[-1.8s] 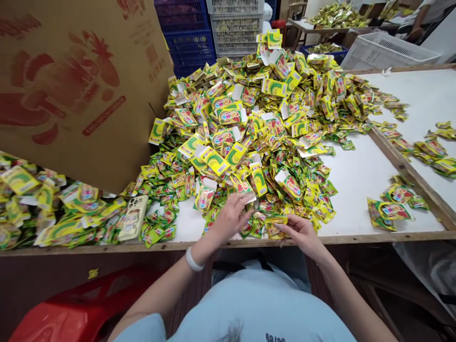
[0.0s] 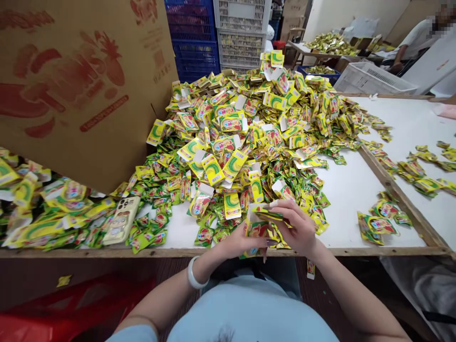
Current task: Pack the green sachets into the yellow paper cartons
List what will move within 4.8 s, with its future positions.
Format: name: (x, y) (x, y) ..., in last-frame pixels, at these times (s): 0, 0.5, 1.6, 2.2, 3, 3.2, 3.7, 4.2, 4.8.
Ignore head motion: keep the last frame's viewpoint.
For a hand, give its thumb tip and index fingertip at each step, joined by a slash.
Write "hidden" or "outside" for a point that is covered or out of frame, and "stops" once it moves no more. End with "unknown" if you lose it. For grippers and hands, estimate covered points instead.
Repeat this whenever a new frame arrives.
yellow paper carton: (256, 220) (259, 243) (368, 180) stops
yellow paper carton: (256, 187) (256, 187) (256, 187) (256, 187) (256, 187) (257, 187) (269, 210) (263, 220) (257, 229)
bunch of green sachets: (269, 213) (268, 238) hidden hidden hidden hidden hidden hidden hidden
bunch of green sachets: hidden hidden (286, 227) (273, 222) (287, 226) (295, 225) (292, 209) (278, 216) (290, 219)
left hand: (275, 247)/(269, 238) (276, 267)/(269, 255) (252, 229)/(252, 232) (251, 220)/(254, 218) (258, 190)/(247, 187) (257, 193)/(251, 187) (262, 225)/(267, 218) unknown
right hand: (274, 217)/(266, 214) (273, 241)/(266, 240) (288, 230)/(291, 234) (281, 229)/(282, 235) (283, 229)/(283, 231) (291, 229)/(292, 228) (289, 214)/(288, 210) (281, 220)/(284, 214) (286, 223)/(287, 219)

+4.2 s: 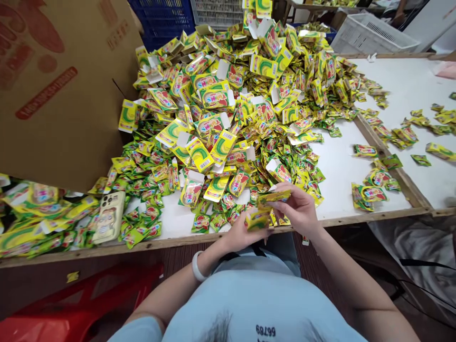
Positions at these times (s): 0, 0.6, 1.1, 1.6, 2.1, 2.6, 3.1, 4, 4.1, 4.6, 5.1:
yellow paper carton: (257, 204) (252, 215) (260, 224) (267, 232) (362, 184) stops
yellow paper carton: (238, 182) (238, 182) (238, 182) (238, 182) (238, 182) (238, 182) (238, 182) (254, 198) (253, 204) (261, 218) (269, 229)
bunch of green sachets: (274, 198) (287, 199) (270, 219) hidden hidden hidden hidden hidden hidden hidden hidden
bunch of green sachets: hidden hidden hidden hidden (272, 214) (268, 216) (267, 213) (268, 185) (266, 197) (269, 214) hidden
right hand: (277, 202)/(280, 195) (282, 205)/(283, 200) (272, 220)/(262, 223) (275, 245)/(270, 253) (290, 203)/(297, 202) (275, 210)/(280, 214) (266, 217)/(265, 210) (272, 191)/(272, 188) (273, 201)/(263, 199) (273, 219)/(272, 226) (276, 230)/(277, 242)

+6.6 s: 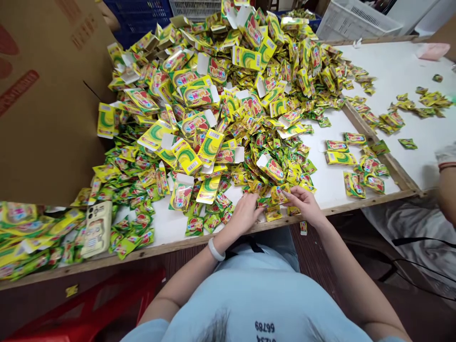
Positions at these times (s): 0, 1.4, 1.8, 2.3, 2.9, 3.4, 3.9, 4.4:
yellow paper carton: (271, 168) (255, 175) (251, 191) (255, 210) (278, 217) (337, 165) stops
bunch of green sachets: (279, 195) (280, 188) (292, 176) (267, 202) hidden hidden hidden hidden
left hand: (263, 207)/(261, 204) (251, 174)/(252, 171) (261, 200)/(263, 197) (271, 224)/(267, 214) (286, 235)/(282, 208) (250, 202)/(245, 192) (248, 202)/(253, 193) (247, 194)/(251, 199)
right hand: (287, 194)/(287, 195) (274, 192)/(271, 188) (283, 185)/(283, 178) (271, 205)/(261, 205) (294, 217)/(291, 222) (258, 199)/(258, 193) (262, 195)/(263, 197) (260, 191)/(261, 194)

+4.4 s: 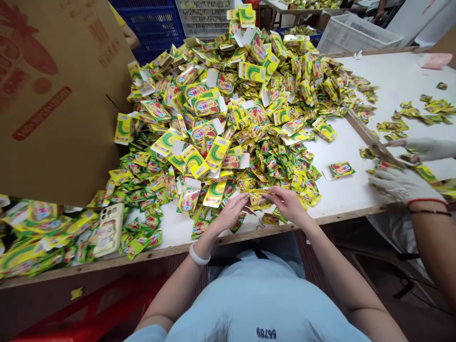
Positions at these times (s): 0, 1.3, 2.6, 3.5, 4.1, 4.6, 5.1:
yellow paper carton: (217, 154) (253, 206) (278, 220) (365, 161) stops
yellow paper carton: (234, 161) (234, 161) (234, 161) (234, 161) (231, 166) (257, 188) (263, 208)
bunch of green sachets: (259, 199) (258, 233) hidden hidden hidden hidden hidden
bunch of green sachets: hidden hidden hidden (257, 203) (278, 194) (291, 176) (271, 199)
left hand: (252, 197)/(256, 203) (251, 190)/(268, 195) (280, 235)/(276, 200) (254, 196)/(253, 201) (244, 175)/(249, 162) (269, 199)/(262, 181) (275, 225)/(273, 195)
right hand: (265, 195)/(265, 198) (274, 231)/(260, 234) (300, 221)/(296, 222) (264, 204)/(268, 210) (270, 197)/(271, 196) (285, 184)/(287, 177) (276, 215)/(266, 216)

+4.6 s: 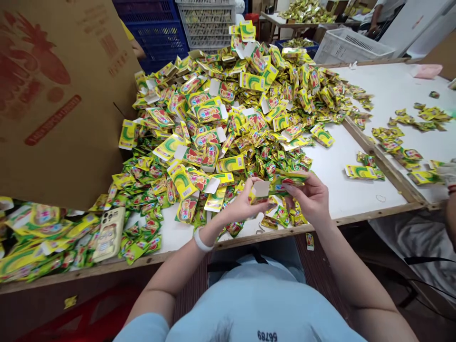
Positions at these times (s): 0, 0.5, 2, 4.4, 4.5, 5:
yellow paper carton: (257, 192) (263, 212) (362, 168) hidden hidden hidden
bunch of green sachets: (291, 181) (271, 203) hidden hidden hidden hidden
left hand: (270, 203)/(263, 185) (276, 229)/(273, 199) (237, 213)/(241, 209) unknown
right hand: (285, 188)/(286, 182) (276, 219)/(267, 220) (282, 190)/(282, 191) unknown

